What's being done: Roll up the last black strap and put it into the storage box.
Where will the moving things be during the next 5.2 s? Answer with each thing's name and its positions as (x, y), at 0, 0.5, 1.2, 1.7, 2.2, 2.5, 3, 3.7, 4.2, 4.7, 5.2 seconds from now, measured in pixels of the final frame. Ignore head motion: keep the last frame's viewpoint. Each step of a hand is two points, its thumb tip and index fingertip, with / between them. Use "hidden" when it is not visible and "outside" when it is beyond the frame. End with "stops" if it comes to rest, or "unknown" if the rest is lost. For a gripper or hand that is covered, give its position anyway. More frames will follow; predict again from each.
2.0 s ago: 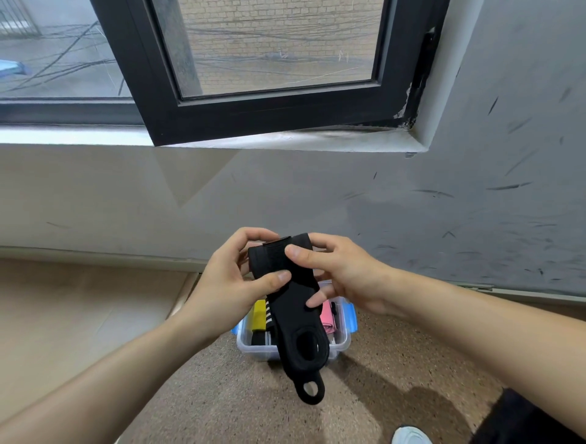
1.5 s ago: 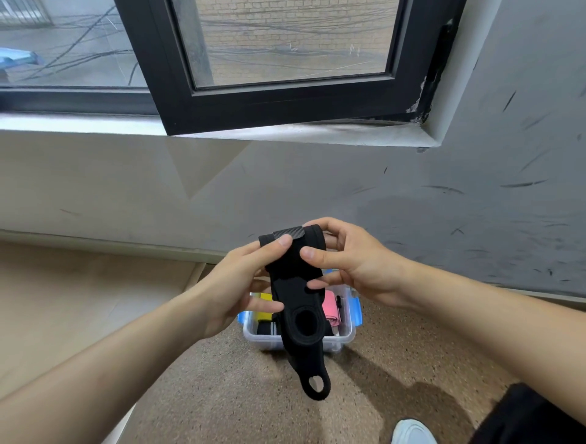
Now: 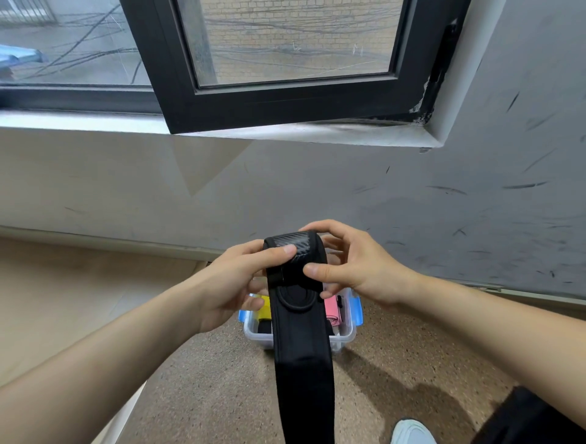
black wrist strap with thumb loop: (299, 288) (294, 279) (296, 283) (297, 264) (294, 273) (292, 273) (292, 261) (297, 251) (296, 248) (296, 253) (296, 272)
left hand: (296, 249)/(301, 252) (298, 256)/(290, 230) (291, 240)/(303, 252) (304, 272)/(289, 230) (296, 249)/(296, 230) (291, 242)/(299, 247) (295, 263)/(290, 230) (290, 241)/(300, 242) (285, 256)/(276, 223) (298, 277)/(278, 228) (298, 286)/(285, 256)
right hand: (304, 270)/(299, 236) (305, 242)/(288, 250) (304, 270)/(301, 231) (311, 242)/(301, 245) (311, 234)/(296, 255) (309, 243)/(300, 244) (313, 237)/(296, 244) (314, 266)/(309, 226) (315, 256)/(305, 236) (308, 267)/(314, 241) (309, 272)/(311, 261)

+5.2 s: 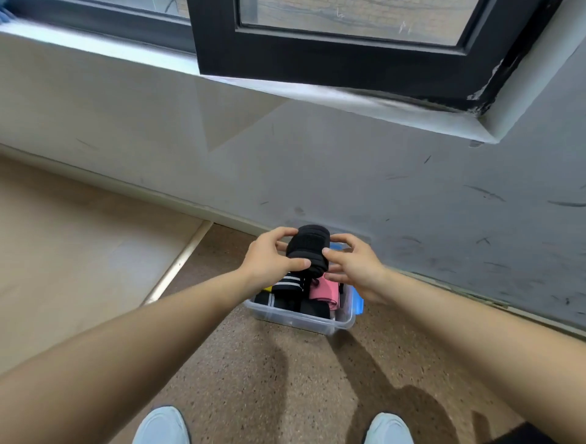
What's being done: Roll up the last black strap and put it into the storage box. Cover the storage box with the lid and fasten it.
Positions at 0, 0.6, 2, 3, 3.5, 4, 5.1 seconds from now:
black wrist strap with thumb loop: (309, 249) (324, 280) (309, 275) stops
clear plastic lid with blue handle: (335, 244) (335, 244) (335, 244) (324, 244) (302, 244) (318, 253) (301, 282)
left hand: (310, 264)/(300, 231) (322, 289)/(312, 266) (292, 299)/(292, 281) (309, 307)/(308, 283) (310, 306)/(310, 281) (287, 277)/(281, 273) (284, 312)/(282, 295)
right hand: (323, 252)/(326, 241) (326, 286)/(334, 265) (310, 301)/(306, 278) (366, 252)/(378, 250) (339, 250)/(342, 254) (357, 272)/(360, 267) (332, 315)/(333, 295)

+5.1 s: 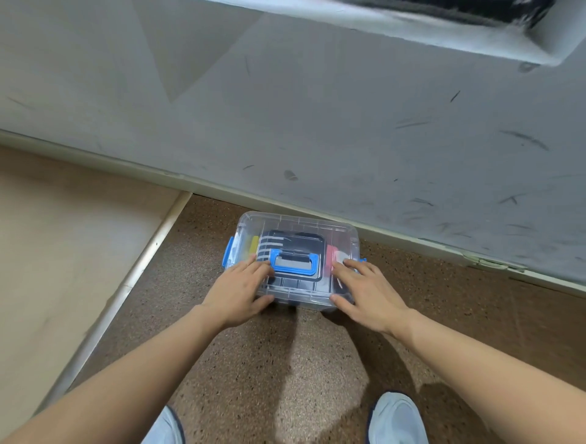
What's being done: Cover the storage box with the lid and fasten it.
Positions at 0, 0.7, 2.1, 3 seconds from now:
left hand: (277, 296)/(274, 276) (280, 298)/(283, 266) (270, 267)/(262, 239) (348, 307)/(347, 270)
right hand: (332, 297)/(333, 273) (314, 268)/(329, 227) (287, 270)/(290, 238) (353, 273)/(352, 270)

